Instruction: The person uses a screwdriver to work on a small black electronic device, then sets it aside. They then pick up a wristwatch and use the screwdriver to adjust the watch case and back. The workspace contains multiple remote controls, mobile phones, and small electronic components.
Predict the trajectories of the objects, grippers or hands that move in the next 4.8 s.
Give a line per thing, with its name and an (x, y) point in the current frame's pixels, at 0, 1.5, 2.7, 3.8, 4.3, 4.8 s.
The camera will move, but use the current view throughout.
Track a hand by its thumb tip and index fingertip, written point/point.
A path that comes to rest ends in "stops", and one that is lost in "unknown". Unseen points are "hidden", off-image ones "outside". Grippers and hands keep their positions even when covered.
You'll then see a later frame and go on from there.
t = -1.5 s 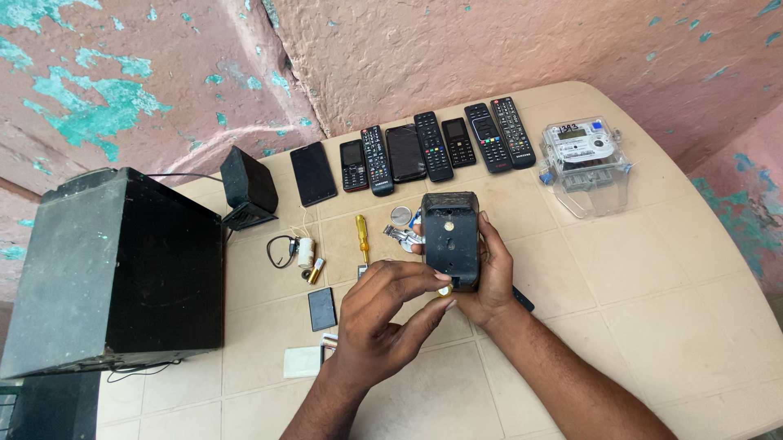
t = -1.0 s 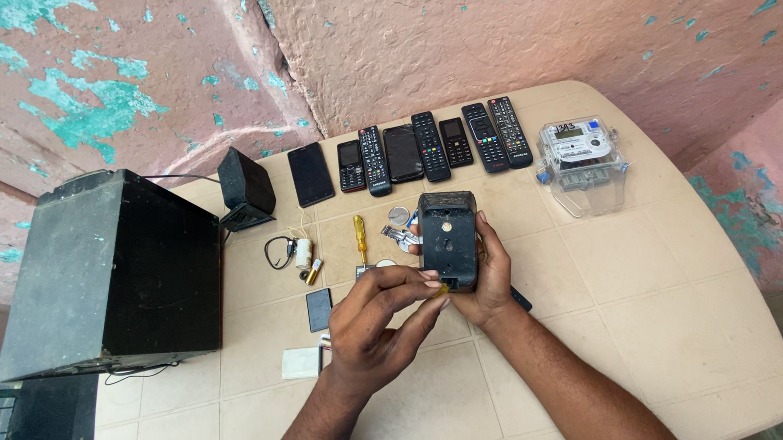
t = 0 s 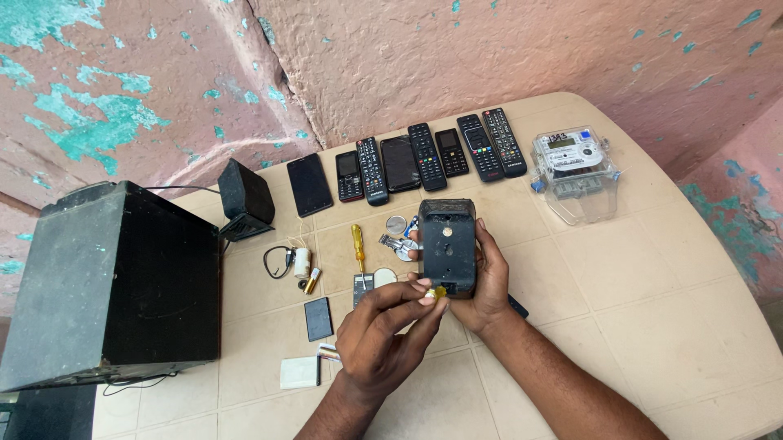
left hand: (444, 307)/(425, 301) (448, 313)/(443, 302) (443, 311)/(448, 303) (437, 310)/(433, 300) stops

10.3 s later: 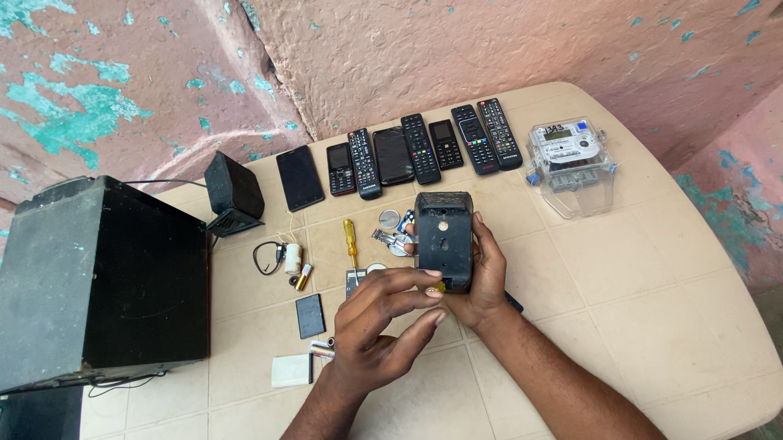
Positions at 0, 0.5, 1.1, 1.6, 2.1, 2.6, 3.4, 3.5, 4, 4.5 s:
left hand: (439, 317)/(431, 302) (444, 316)/(436, 302) (433, 302)/(426, 292) (432, 305)/(427, 298) (434, 311)/(432, 301) (450, 328)/(438, 312) (436, 308)/(434, 302) stops

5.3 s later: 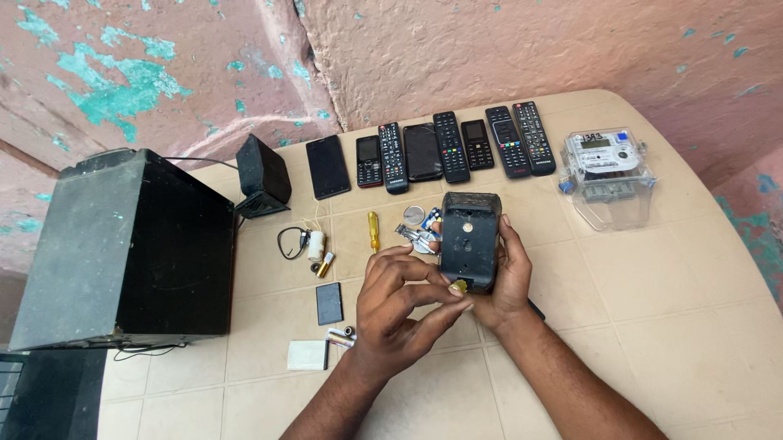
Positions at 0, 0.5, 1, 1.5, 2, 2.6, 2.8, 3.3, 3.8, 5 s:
yellow-handled screwdriver: (460, 286) (462, 286) (464, 286) (463, 285) (462, 303) (463, 292) (466, 290) (460, 285) (466, 284) (456, 288)
right hand: (506, 214)/(453, 209) (506, 215)/(453, 212) (511, 214)/(461, 207) (510, 215)/(459, 208) (502, 215)/(452, 211) (511, 216)/(458, 208) (510, 216)/(462, 208) (510, 215)/(464, 209) (519, 215)/(473, 205) (522, 217)/(470, 202)

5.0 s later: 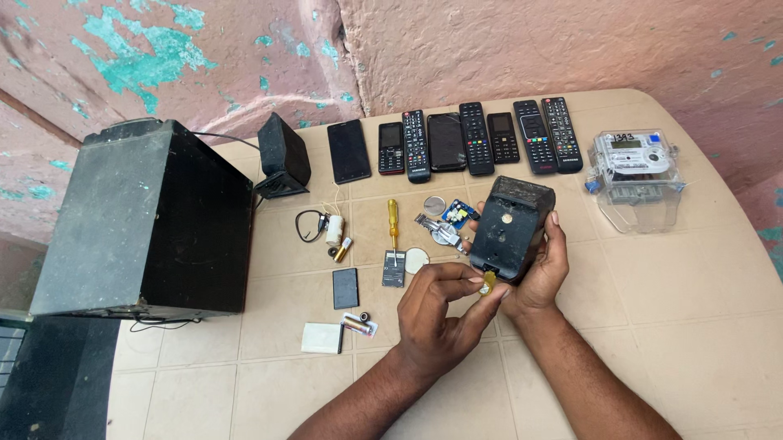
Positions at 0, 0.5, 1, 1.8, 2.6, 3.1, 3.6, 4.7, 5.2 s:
yellow-handled screwdriver: (488, 280) (501, 288) (500, 287) (496, 280) (492, 280) (513, 290) (520, 301) (511, 288) (514, 282)
left hand: (504, 294)/(472, 285) (511, 303)/(493, 288) (511, 303)/(492, 287) (502, 298)/(483, 279) (499, 298)/(470, 283) (527, 334)/(504, 320) (537, 352)/(526, 344) (523, 316)/(510, 302) (515, 308)/(511, 297)

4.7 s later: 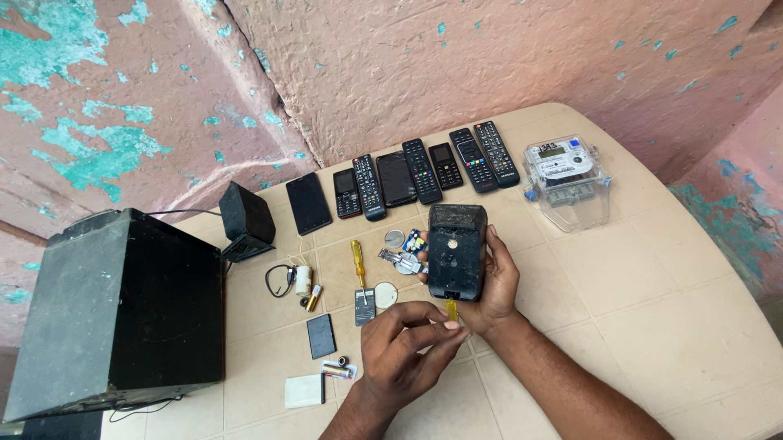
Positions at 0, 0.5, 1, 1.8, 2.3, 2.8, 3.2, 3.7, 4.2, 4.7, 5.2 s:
small black speaker: (456, 252) (458, 251) (454, 252) (457, 248) (464, 242) (471, 243) (463, 246) (423, 259) (415, 262) (404, 266) (310, 247)
yellow-handled screwdriver: (451, 309) (453, 303) (450, 301) (443, 297) (381, 276) (386, 285) (386, 276) hidden hidden hidden (377, 281)
left hand: (468, 333)/(451, 322) (459, 328)/(451, 318) (460, 325)/(450, 310) (446, 317)/(424, 265) (359, 272)/(336, 249) (361, 262)/(357, 260) (366, 263)/(363, 253) (432, 293)/(394, 243) (420, 290)/(389, 243) (399, 290)/(376, 243) (276, 258)/(313, 233)
right hand: (492, 227)/(442, 219) (493, 225)/(445, 219) (488, 225)/(444, 226) (493, 224)/(445, 222) (503, 220)/(451, 214) (507, 221)/(454, 212) (498, 225)/(450, 215) (445, 247)/(430, 233) (437, 252)/(424, 238) (434, 258)/(422, 236) (414, 278)/(409, 256)

